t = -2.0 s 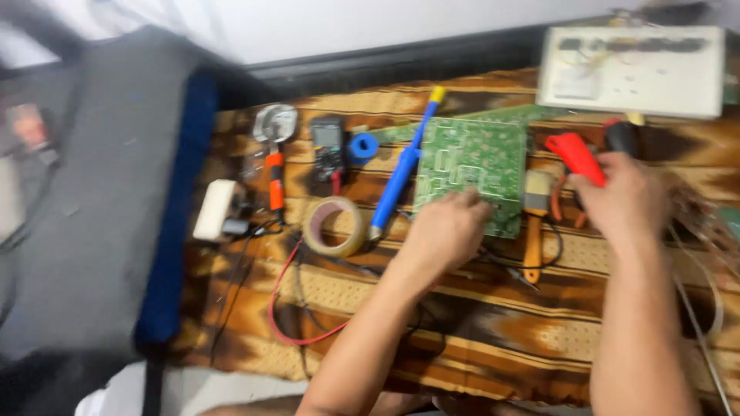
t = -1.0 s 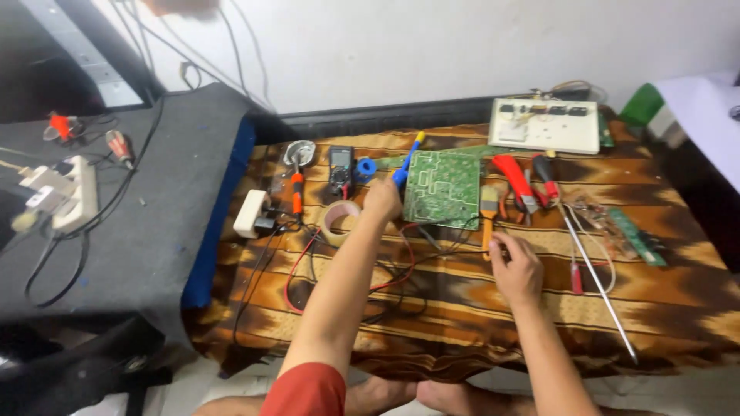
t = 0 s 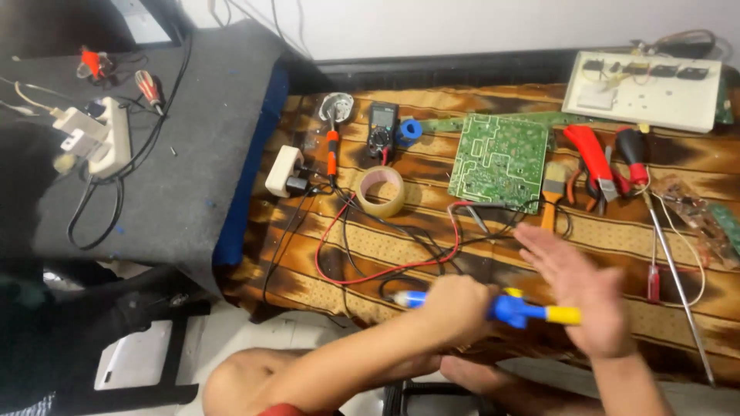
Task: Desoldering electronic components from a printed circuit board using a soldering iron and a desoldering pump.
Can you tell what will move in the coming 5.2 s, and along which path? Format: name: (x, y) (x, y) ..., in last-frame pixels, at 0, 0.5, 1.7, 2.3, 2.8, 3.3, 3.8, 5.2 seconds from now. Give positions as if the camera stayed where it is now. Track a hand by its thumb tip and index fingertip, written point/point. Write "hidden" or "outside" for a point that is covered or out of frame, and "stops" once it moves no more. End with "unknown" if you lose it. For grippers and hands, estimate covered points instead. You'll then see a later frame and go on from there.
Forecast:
blue and yellow desoldering pump: (491, 306) (328, 143) (444, 91) (435, 97) (441, 89) (438, 95) (510, 114) (433, 90)
orange and black soldering iron: (333, 147) hidden (629, 176) (580, 201) (570, 201) (568, 203) (626, 174) (591, 195)
left hand: (513, 332)/(492, 302) (333, 155)/(322, 156) (474, 77)/(467, 83) (437, 84)/(436, 81) (427, 93)/(439, 79) (426, 101)/(436, 89) (516, 131)/(511, 105) (418, 90)/(437, 77)
right hand: (620, 270)/(529, 233) (641, 253)/(620, 236) (655, 164)/(643, 148) (585, 171)/(572, 171) (569, 167)/(558, 165) (573, 167)/(559, 167) (648, 156)/(632, 140) (605, 159)/(592, 168)

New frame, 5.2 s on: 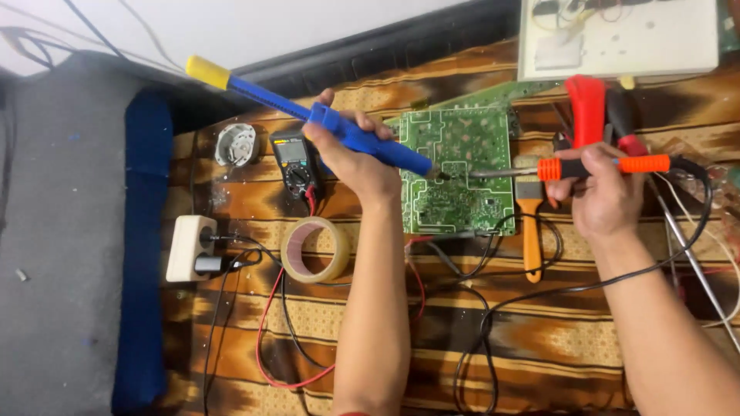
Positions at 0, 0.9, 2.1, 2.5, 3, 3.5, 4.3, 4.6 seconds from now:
blue and yellow desoldering pump: (330, 121) (346, 125) (349, 125) (346, 123) (347, 124) (344, 125) (331, 127) (487, 216)
orange and black soldering iron: (572, 169) (560, 179) (564, 178) (563, 179) (560, 179) (561, 178) (589, 169) (592, 139)
left hand: (306, 128)/(333, 95) (330, 135)/(353, 107) (334, 135)/(354, 107) (331, 135)/(353, 108) (332, 135)/(353, 108) (330, 140)/(352, 110) (310, 149)/(340, 110) (486, 248)/(490, 202)
right hand: (587, 148)/(571, 162) (575, 157)/(580, 128) (579, 152)/(588, 134) (577, 153)/(589, 129) (576, 156)/(589, 128) (578, 153)/(585, 130) (622, 147)/(587, 159) (604, 151)/(590, 120)

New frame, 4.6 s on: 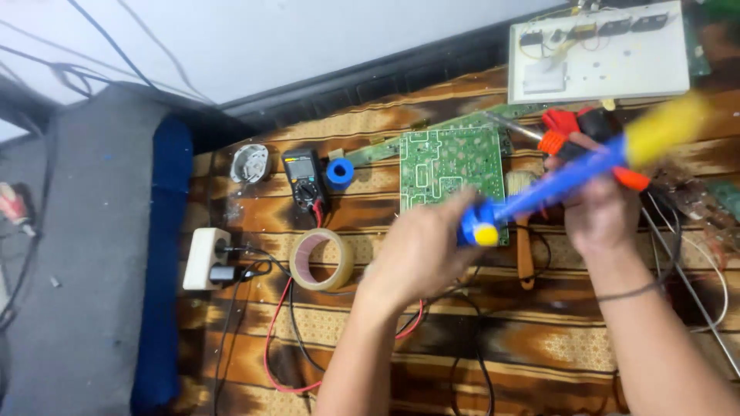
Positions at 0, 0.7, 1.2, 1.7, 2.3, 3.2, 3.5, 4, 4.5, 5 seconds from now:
blue and yellow desoldering pump: (480, 222) (471, 296) (390, 114) (350, 136) (361, 137) (362, 135) (363, 134) (363, 132) (362, 135) (368, 135)
orange and black soldering iron: (575, 153) (478, 237) (586, 163) (551, 178) stops
left hand: (480, 252)/(482, 209) (481, 294)/(478, 272) (379, 124)/(394, 99) (340, 147)/(352, 123) (355, 146)/(364, 122) (354, 143)/(365, 122) (352, 143)/(364, 121) (356, 141)/(367, 124) (353, 148)/(364, 122) (361, 146)/(371, 122)
right hand: (585, 163)/(573, 136) (495, 244)/(462, 224) (610, 153)/(593, 158) (564, 164)/(550, 172) stops

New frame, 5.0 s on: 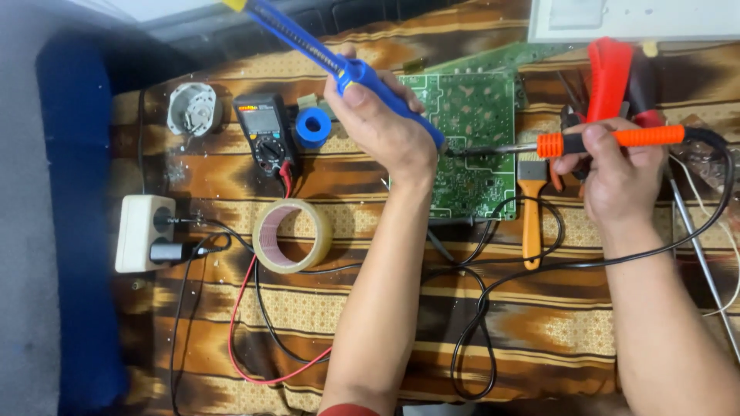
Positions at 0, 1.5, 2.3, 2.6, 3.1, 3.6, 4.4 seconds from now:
blue and yellow desoldering pump: (356, 76) (510, 277) (336, 50) (351, 47) (371, 50) stops
orange and black soldering iron: (573, 143) (528, 177) (596, 149) (589, 154) (581, 157) stops
left hand: (347, 93)/(360, 56) (512, 283)/(510, 253) (320, 69)/(343, 28) (344, 57)/(364, 33) (367, 59)/(383, 34) stops
right hand: (589, 126)/(571, 137) (545, 182)/(510, 153) (620, 134)/(595, 143) (612, 140)/(592, 150) (605, 143)/(578, 155) (602, 150)/(574, 160) (598, 147)/(570, 155)

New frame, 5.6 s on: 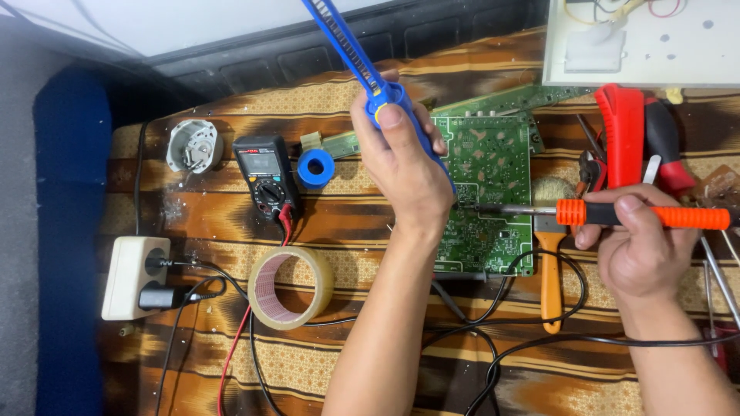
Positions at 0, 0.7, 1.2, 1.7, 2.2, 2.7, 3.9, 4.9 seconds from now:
blue and yellow desoldering pump: (388, 99) (381, 107) (374, 105) (355, 100) (363, 99) (362, 101) (508, 329) (332, 190)
left hand: (385, 112)/(401, 85) (375, 114)/(391, 90) (373, 113)/(393, 100) (344, 109)/(372, 92) (354, 104)/(377, 84) (353, 110)/(380, 85) (545, 324)/(539, 300) (317, 218)/(332, 169)
right hand: (622, 202)/(594, 204) (620, 200)/(592, 205) (624, 203)/(592, 204) (625, 197)/(594, 201) (618, 203)/(590, 205) (623, 199)/(593, 202) (626, 228)/(564, 200) (640, 192)/(607, 200)

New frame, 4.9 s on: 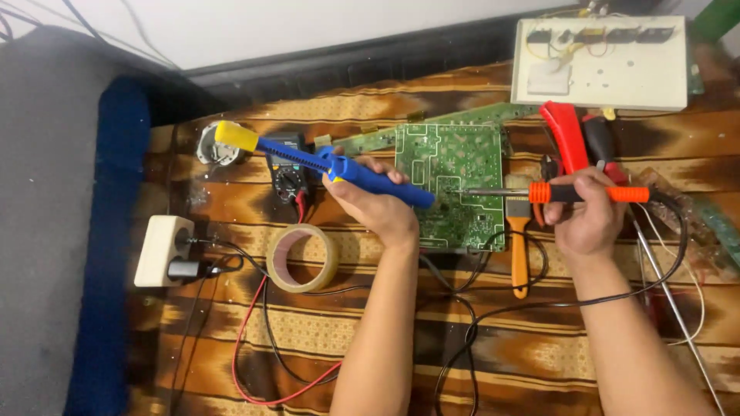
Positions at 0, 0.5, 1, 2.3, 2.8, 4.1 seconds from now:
blue and yellow desoldering pump: (343, 169) (345, 180) (354, 172) (366, 164) (345, 163) (362, 157)
left hand: (333, 187)/(343, 155) (340, 198)/(344, 165) (349, 189)/(353, 157) (361, 189)/(365, 147) (332, 188)/(351, 140) (355, 171)/(363, 142)

